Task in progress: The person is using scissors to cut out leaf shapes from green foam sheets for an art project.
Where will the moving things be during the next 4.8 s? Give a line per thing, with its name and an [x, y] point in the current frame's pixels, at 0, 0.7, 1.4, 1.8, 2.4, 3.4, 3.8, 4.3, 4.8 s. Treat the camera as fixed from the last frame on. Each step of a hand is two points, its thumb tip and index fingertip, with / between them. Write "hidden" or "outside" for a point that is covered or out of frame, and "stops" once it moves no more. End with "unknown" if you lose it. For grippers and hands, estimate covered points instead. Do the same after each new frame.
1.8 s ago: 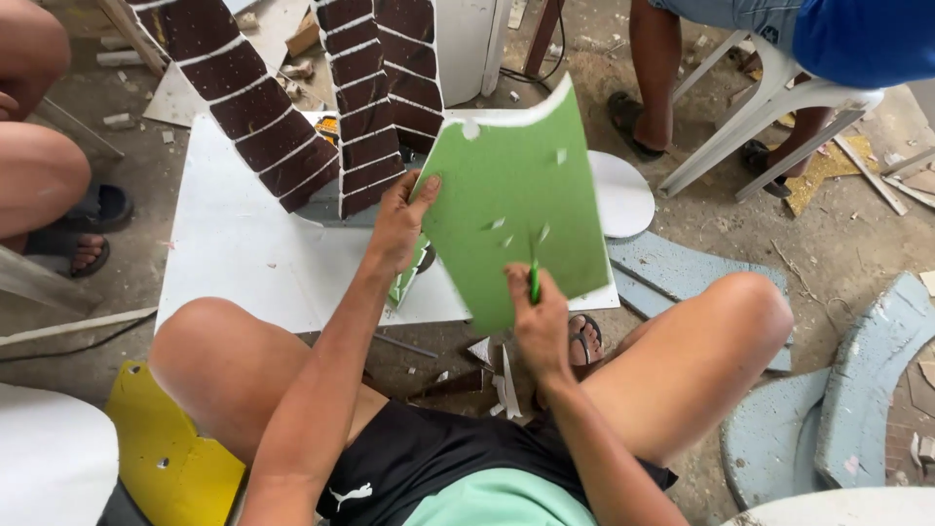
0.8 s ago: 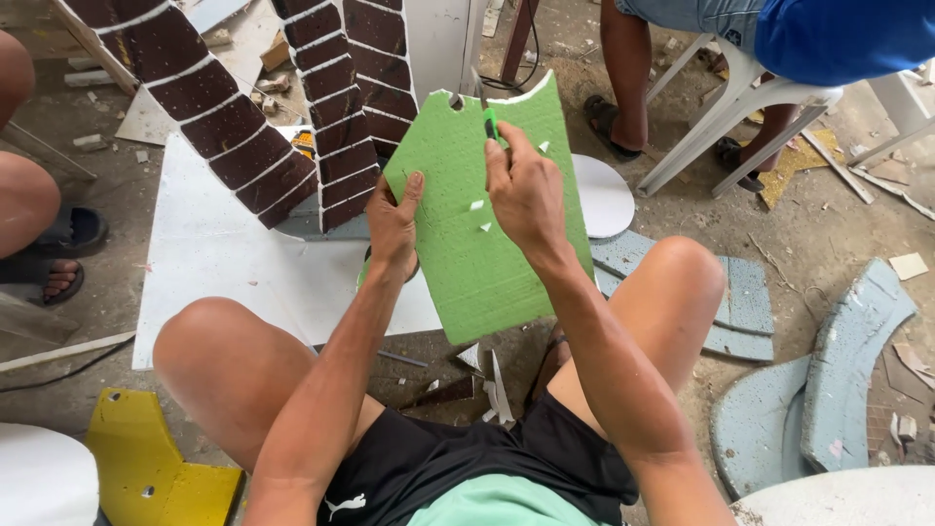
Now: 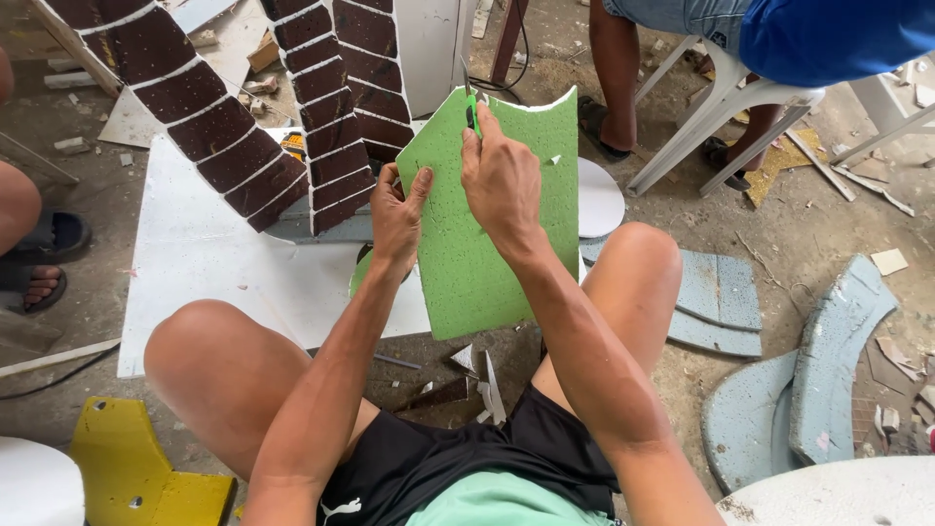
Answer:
green-handled knife: [470, 110] [486, 114] [495, 108] [494, 109] [492, 128] [489, 280] [503, 276] [494, 288] [492, 314]
large green foam sheet: [494, 219] [500, 220] [507, 211] [504, 213] [504, 214] [511, 209] [521, 196] [534, 187] [549, 203]
left hand: [432, 169]/[429, 169] [432, 176]/[444, 162] [445, 181]/[448, 178] [441, 181]/[448, 179] [443, 182]/[450, 180] [443, 168]/[451, 174] [473, 227]/[448, 219] [462, 211]/[453, 202] [470, 220]/[460, 212]
right hand: [476, 128]/[484, 105] [495, 130]/[499, 108] [497, 131]/[509, 102] [497, 130]/[508, 103] [492, 149]/[506, 121] [498, 302]/[495, 275] [512, 298]/[508, 272] [501, 311]/[496, 288] [502, 345]/[498, 321]

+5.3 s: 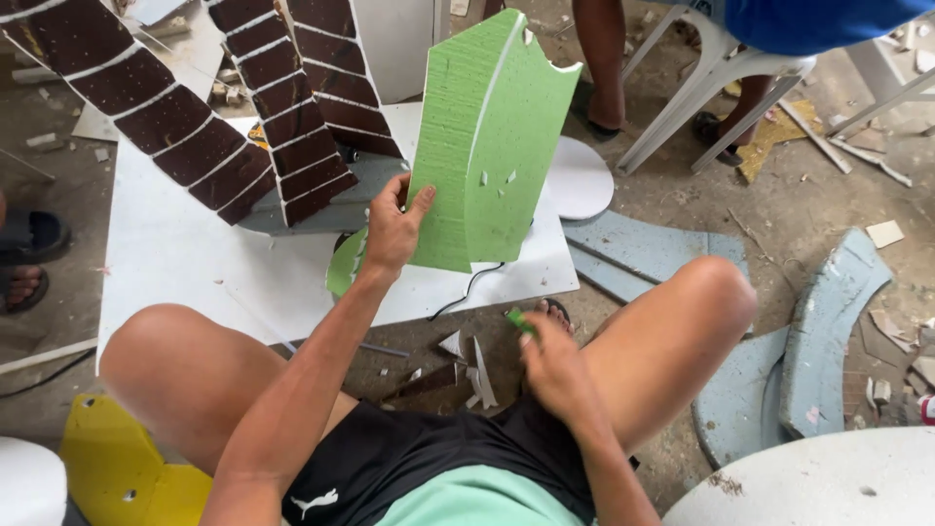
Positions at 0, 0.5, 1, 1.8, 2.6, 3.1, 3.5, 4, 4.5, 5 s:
green-handled knife: [519, 320] [541, 207] [615, 216] [508, 256] [402, 130] [387, 120] [386, 154] [398, 198] [427, 179] [428, 203]
large green foam sheet: [504, 153] [514, 142] [494, 233] stops
curved green foam leaf piece: [453, 153] [445, 152] [419, 240] [390, 218] [387, 219] [378, 214] [364, 204] [366, 200] [383, 142] [375, 121]
left hand: [436, 189]/[430, 178] [421, 195]/[424, 189] [378, 250]/[376, 219] [369, 163]/[358, 147] [364, 164]/[363, 149] [352, 159]/[354, 144] [336, 147]/[335, 135] [336, 145]/[335, 133] [401, 179]/[405, 175] [389, 171]/[401, 181]
right hand: [527, 343]/[518, 320] [524, 176]/[529, 183] [593, 194]/[597, 201] [494, 256]/[506, 246] [413, 143]/[412, 126] [401, 139]/[399, 118] [397, 177]/[397, 149] [404, 222]/[405, 195] [431, 201]/[437, 174] [433, 229]/[437, 202]

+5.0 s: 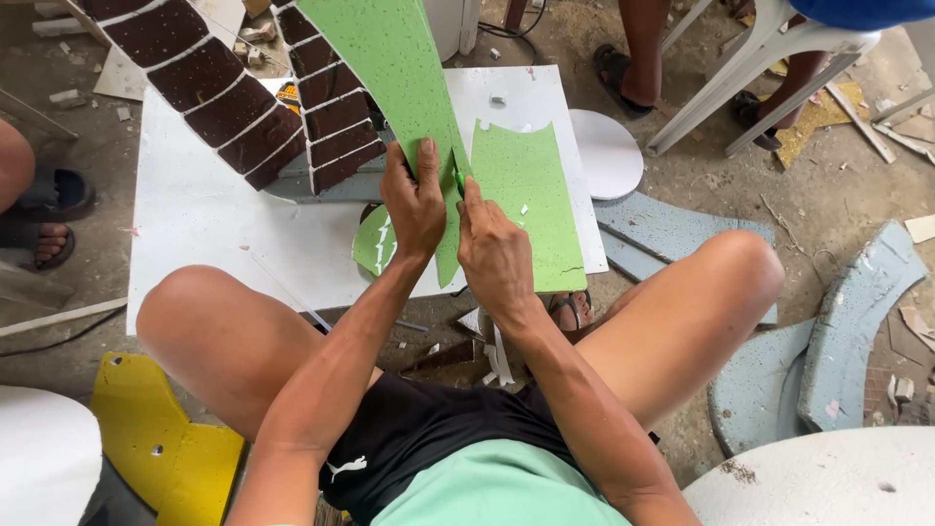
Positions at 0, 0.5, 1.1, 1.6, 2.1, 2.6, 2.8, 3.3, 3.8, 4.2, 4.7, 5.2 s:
green-handled knife: [459, 178] [482, 233] [504, 261] [614, 105] outside outside outside [608, 4] [583, 68] [538, 108] [461, 201] [458, 216]
curved green foam leaf piece: [409, 91] [437, 68] outside [418, 151] [449, 107] [499, 96] [478, 58] outside outside [410, 51] [408, 120] [404, 143]
left hand: [421, 144]/[432, 155] [447, 120]/[456, 134] [452, 12]/[452, 9] [437, 142]/[447, 147] [485, 115]/[462, 32] [392, 233]/[397, 167] [405, 192]/[409, 164] outside outside [421, 175]/[409, 168] [408, 172]/[397, 162] [399, 172]/[393, 151]
right hand: [463, 206]/[467, 178] [486, 251]/[489, 226] [502, 277]/[502, 259] [596, 114]/[590, 110] outside/[517, 6] outside outside [596, 21]/[574, 7] [570, 88]/[557, 78] [520, 120]/[512, 111] [442, 223]/[445, 214] [437, 235]/[442, 227]

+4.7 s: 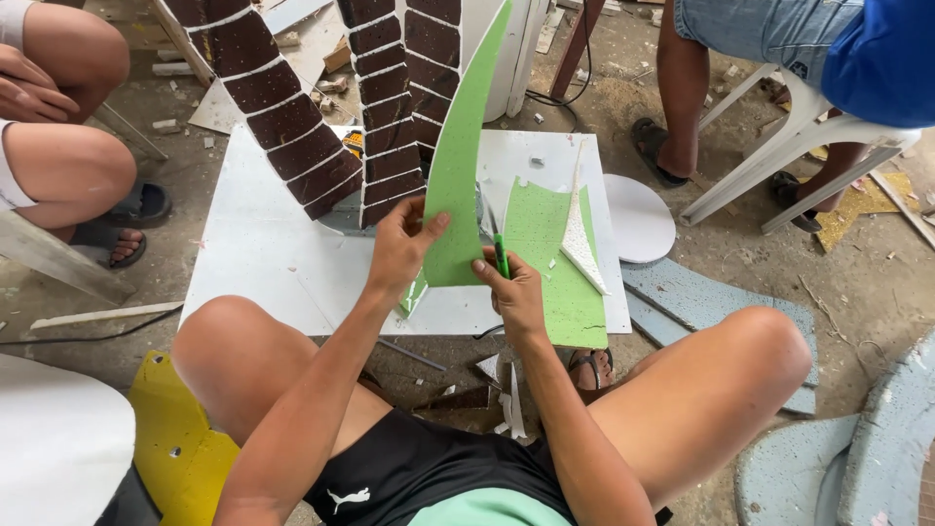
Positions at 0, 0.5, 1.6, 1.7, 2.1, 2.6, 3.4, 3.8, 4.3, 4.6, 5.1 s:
green-handled knife: [498, 244] [494, 258] [517, 251] [535, 241] [518, 249] [473, 166] [465, 168] [448, 160] [463, 179] [459, 178] [468, 207]
curved green foam leaf piece: [457, 168] [451, 188] [468, 265] [458, 228] [446, 225] [447, 225] [445, 221] [436, 224] [440, 219] [438, 218] [441, 210]
left hand: [452, 214]/[443, 204] [444, 213]/[441, 193] [449, 259]/[447, 236] [441, 223]/[421, 226] [441, 218]/[429, 208] [447, 220]/[444, 206] [451, 216]/[442, 194] [439, 217]/[427, 196] [444, 206]/[434, 190] [443, 203]/[432, 191] [445, 199]/[431, 181]
right hand: [478, 263]/[481, 255] [472, 274]/[478, 267] [501, 267]/[504, 265] [516, 249]/[517, 252] [508, 256]/[507, 265] [485, 186]/[482, 161] [481, 185]/[474, 165] [461, 175]/[453, 159] [474, 193]/[470, 176] [469, 193]/[466, 175] [473, 229]/[475, 204]

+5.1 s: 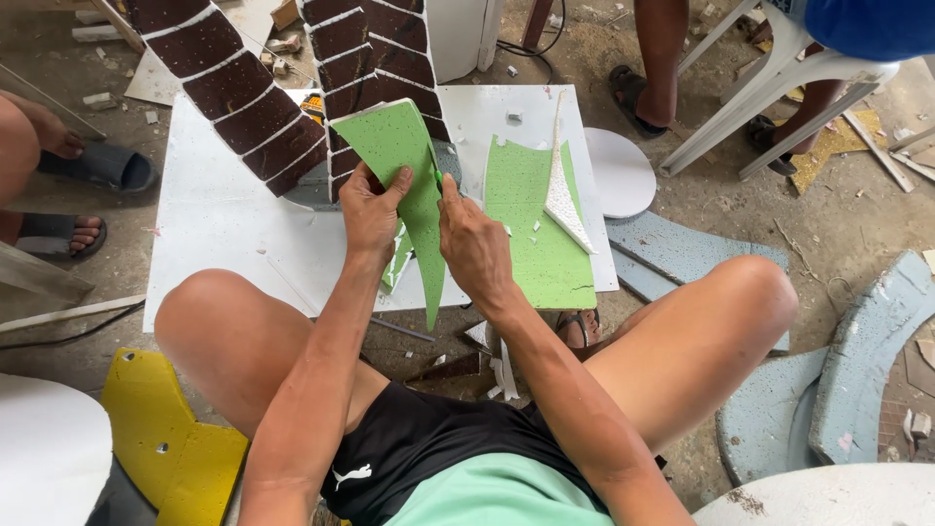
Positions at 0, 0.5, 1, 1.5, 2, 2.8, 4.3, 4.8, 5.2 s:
green-handled knife: [438, 178] [446, 186] [448, 216] [453, 242] [444, 274] [522, 190] [557, 136] [567, 146] [574, 136]
curved green foam leaf piece: [409, 183] [401, 164] [400, 161] [405, 166] [383, 154] [399, 177] [443, 168] [479, 190] [523, 197]
long pointed foam offcut: hidden hidden hidden hidden hidden [487, 221] [482, 266] stops
left hand: [413, 171]/[396, 152] [430, 190]/[406, 173] [418, 178]/[400, 173] [422, 181]/[404, 177] [401, 162]/[385, 156] [413, 202]/[415, 196] [418, 191]/[410, 173] [426, 203]/[450, 195] [490, 233]/[505, 221]
right hand: [445, 201]/[445, 174] [455, 209]/[452, 184] [453, 237]/[453, 211] [457, 261]/[459, 239] [450, 294]/[450, 275] [505, 194]/[507, 207] [533, 155]/[534, 151] [546, 156]/[543, 151] [548, 143]/[548, 129]

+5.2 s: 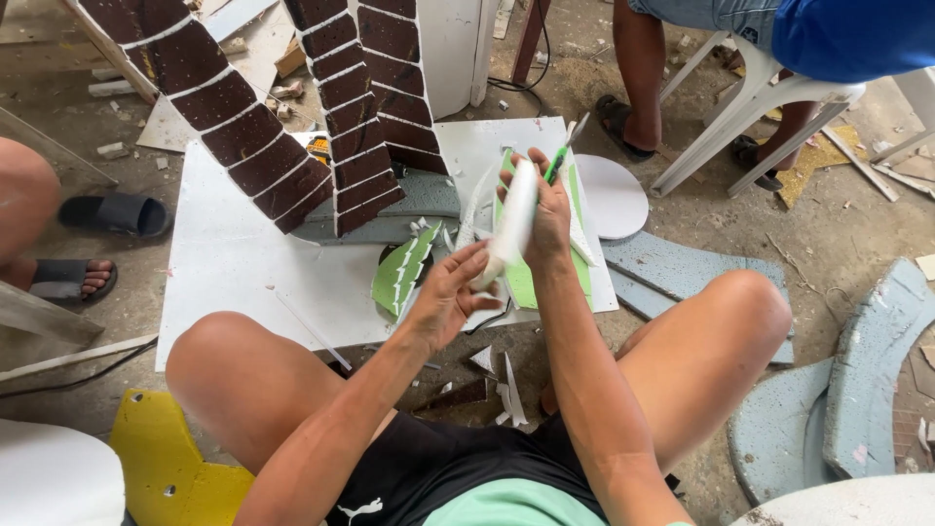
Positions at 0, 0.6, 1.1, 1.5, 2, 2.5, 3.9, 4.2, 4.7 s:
green-handled knife: [558, 158] [510, 188] [496, 203] [504, 212] [504, 215] [502, 216] [556, 198] [558, 200] [504, 233]
curved green foam leaf piece: [513, 216] [464, 178] [472, 184] [475, 203] [480, 207] [480, 208] [455, 202] [449, 200] [393, 199]
left hand: [482, 251]/[496, 240] [460, 228]/[456, 215] [460, 224]/[464, 218] [448, 218]/[450, 220] [467, 236]/[476, 232] [469, 237]/[474, 232] [426, 213]/[420, 198] [408, 208]/[405, 193] [391, 200]/[381, 191]
right hand: [534, 165]/[534, 152] [486, 214]/[490, 197] [483, 217]/[482, 201] [495, 229]/[493, 208] [495, 234]/[496, 212] [497, 235]/[499, 211] [542, 202]/[545, 183] [534, 217]/[533, 204] [493, 239]/[486, 244]

